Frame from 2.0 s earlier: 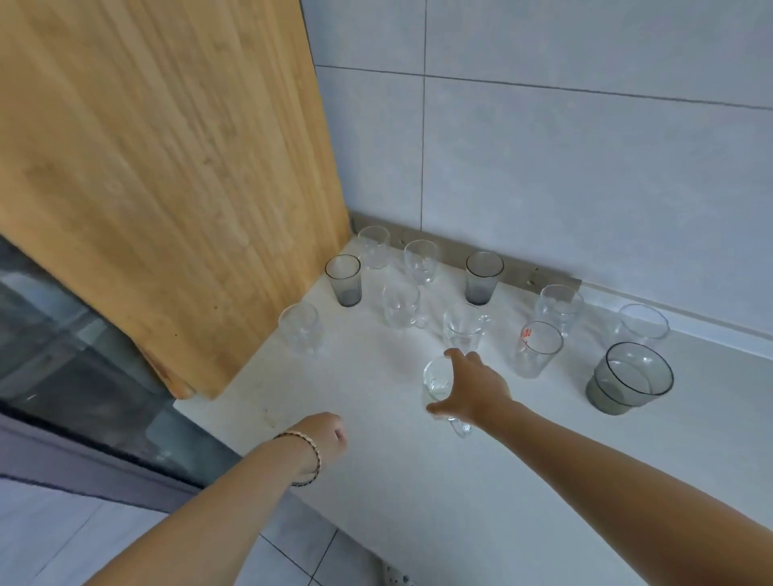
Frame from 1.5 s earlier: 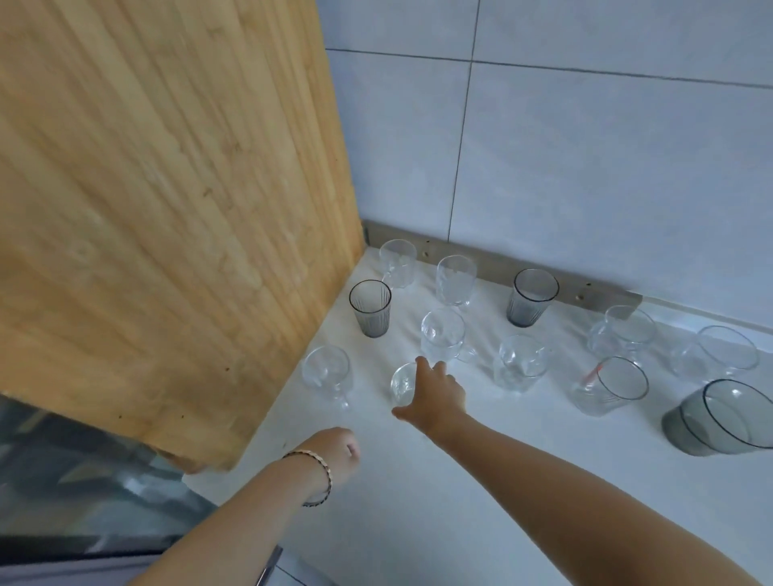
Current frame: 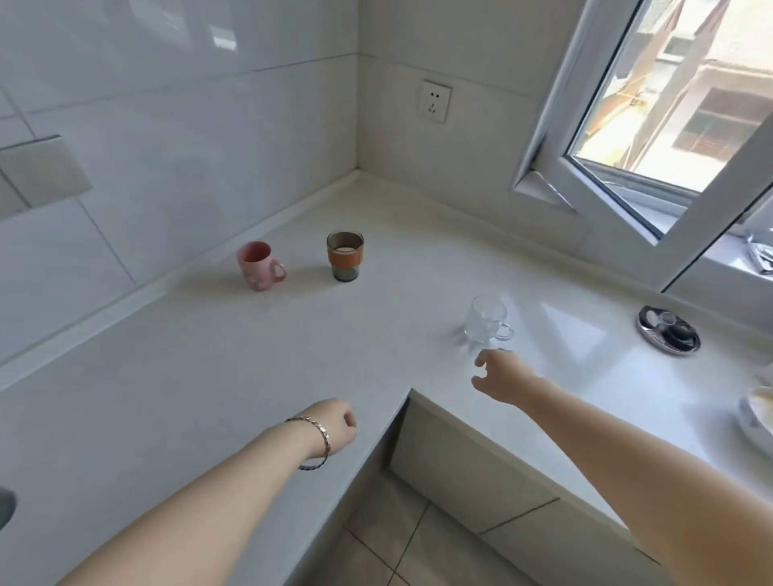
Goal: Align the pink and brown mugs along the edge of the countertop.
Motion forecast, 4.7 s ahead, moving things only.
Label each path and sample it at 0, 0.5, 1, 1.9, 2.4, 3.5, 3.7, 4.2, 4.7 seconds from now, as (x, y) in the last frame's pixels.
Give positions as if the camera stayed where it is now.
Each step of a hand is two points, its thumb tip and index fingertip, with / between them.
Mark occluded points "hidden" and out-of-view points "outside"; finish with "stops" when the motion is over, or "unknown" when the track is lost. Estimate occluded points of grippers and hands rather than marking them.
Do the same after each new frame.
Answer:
glass cup with brown sleeve: (345, 256) (345, 256) (345, 256) (345, 256) (345, 256) (345, 256) (345, 256) (342, 257) (315, 273)
wide clear glass mug: (487, 319) (478, 320) (463, 329) outside outside outside stops
left hand: (347, 423)/(351, 426) (365, 339)/(367, 346) (350, 347)/(352, 354) outside outside outside (129, 474)/(141, 475) (241, 359)/(249, 362) (207, 401)/(214, 402)
right hand: (474, 376)/(476, 361) (469, 318)/(484, 293) (455, 333)/(461, 303) outside outside (161, 491)/(173, 468) (253, 385)/(257, 377) (333, 261)/(335, 235) (305, 280)/(296, 251)

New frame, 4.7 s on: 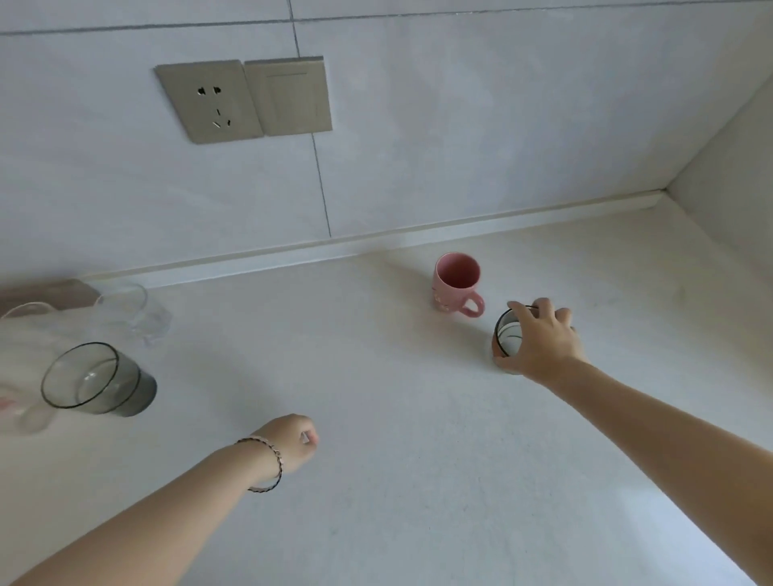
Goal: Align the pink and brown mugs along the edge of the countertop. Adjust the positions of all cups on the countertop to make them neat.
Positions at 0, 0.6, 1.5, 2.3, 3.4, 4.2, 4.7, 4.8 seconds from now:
pink mug: (455, 283) (455, 283) (455, 283) (455, 283) (266, 403) (110, 478) (118, 495) (118, 495)
glass cup with brown sleeve: (515, 338) (131, 476) outside stops
left hand: (311, 434)/(316, 440) outside outside (309, 433)/(317, 440) (131, 527)/(149, 526) outside outside outside
right hand: (496, 353)/(509, 303) (61, 525)/(84, 439) (16, 578)/(61, 504) (464, 343)/(471, 314) (250, 442)/(250, 369) (68, 541)/(71, 451) outside outside

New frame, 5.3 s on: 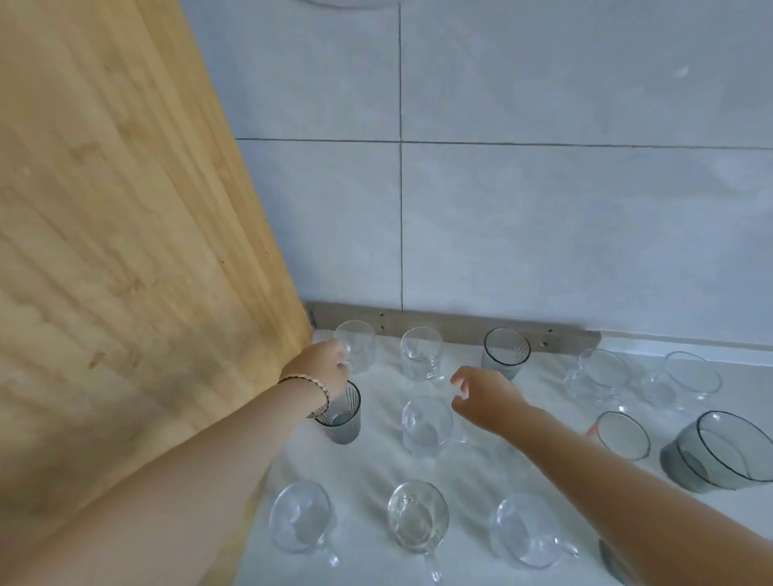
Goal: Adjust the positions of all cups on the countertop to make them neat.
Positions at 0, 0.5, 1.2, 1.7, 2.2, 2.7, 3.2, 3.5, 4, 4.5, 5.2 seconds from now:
clear glass mug: (356, 344) (359, 351) (346, 337) (348, 332) (341, 337) stops
clear glass mug: (598, 376) (598, 376) (598, 376) (598, 376) (598, 376) (594, 366) (571, 357) (577, 359) (582, 358) (596, 360) (596, 360)
clear glass mug: (682, 379) (682, 379) (682, 379) (682, 379) (682, 379) (682, 379) (682, 379) (682, 379) (682, 379) (684, 381) (664, 379)
left hand: (338, 358)/(345, 349) (344, 359)/(384, 333) (362, 334)/(345, 313) (364, 329)/(348, 309) (517, 379)/(496, 319) (524, 362)/(500, 324) (524, 360)/(499, 319) (524, 360)/(498, 318) (520, 378)/(499, 326) (554, 392)/(555, 396) (555, 393)/(566, 397)
right hand: (455, 394)/(450, 377) (403, 362)/(437, 327) (404, 363)/(414, 314) (410, 368)/(430, 312) (586, 385)/(584, 350) (579, 382)/(601, 343) (559, 371)/(571, 329) (568, 383)/(570, 328) (565, 374)/(599, 345) (684, 388)/(723, 369) (679, 401)/(661, 345)

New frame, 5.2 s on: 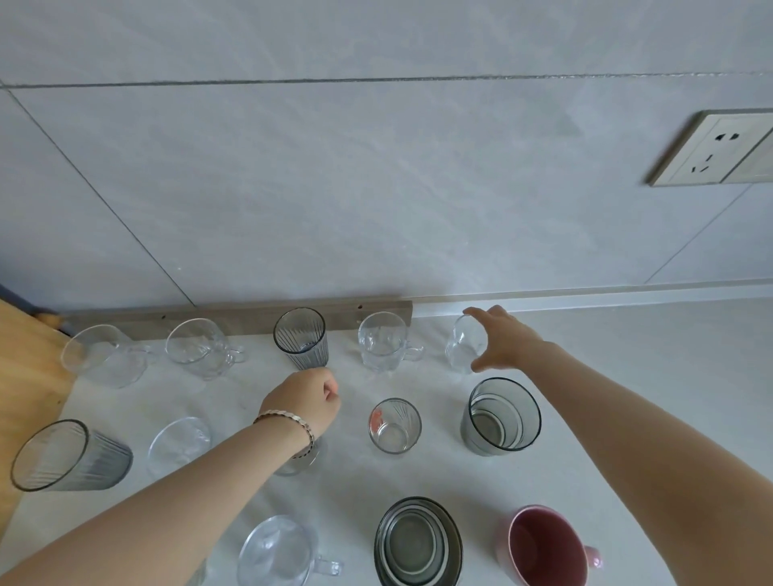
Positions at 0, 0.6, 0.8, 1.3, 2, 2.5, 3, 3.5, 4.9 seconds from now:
ribbed gray glass tumbler: (70, 457) (70, 457) (70, 457) (70, 457) (74, 430) (72, 432) (62, 442) stops
clear glass mug: (181, 447) (181, 447) (181, 447) (181, 447) (180, 433) (159, 435) stops
small clear glass mug: (297, 457) (297, 457) (297, 457) (297, 457) (297, 457) (297, 457) (297, 457) (298, 430) (292, 420)
left hand: (327, 390)/(338, 392) (280, 388)/(288, 381) (265, 394)/(274, 385) (126, 457)/(137, 420) (66, 462)/(57, 408) (67, 464)/(55, 403) (214, 460)/(228, 409) (302, 466)/(295, 409) (324, 494)/(331, 502)
right hand: (472, 367)/(464, 308) (354, 348)/(381, 312) (361, 346)/(380, 311) (251, 428)/(259, 382) (149, 468)/(194, 391) (120, 466)/(179, 392) (282, 474)/(292, 435) (376, 449)/(403, 387) (468, 446)/(499, 376)

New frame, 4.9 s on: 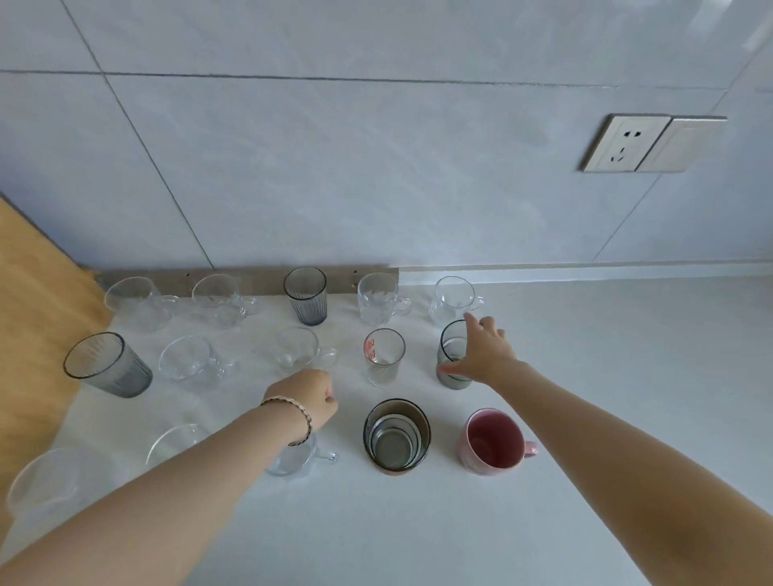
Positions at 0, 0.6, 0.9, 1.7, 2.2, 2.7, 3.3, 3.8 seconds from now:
greenish clear glass mug: (179, 448) (179, 448) (179, 448) (168, 461) (154, 457) (150, 456) (155, 456) (159, 457)
wide clear glass mug: (58, 483) (58, 483) (58, 483) (64, 473) (69, 449) (60, 459) (52, 466) (52, 466)
large smoky gray glass: (457, 354) (472, 353) (481, 350) stops
left hand: (325, 394)/(331, 401) (309, 405)/(310, 401) (252, 409)/(258, 408) (72, 497)/(83, 440) (78, 473)/(76, 416) (72, 482)/(62, 429) (190, 443)/(203, 392) (287, 474)/(292, 405)
right hand: (439, 368)/(466, 318) (452, 360)/(487, 326) (381, 357)/(390, 328) (149, 498)/(181, 422) (133, 488)/(174, 411) (127, 486)/(168, 407) (247, 457)/(254, 420) (364, 465)/(406, 389)

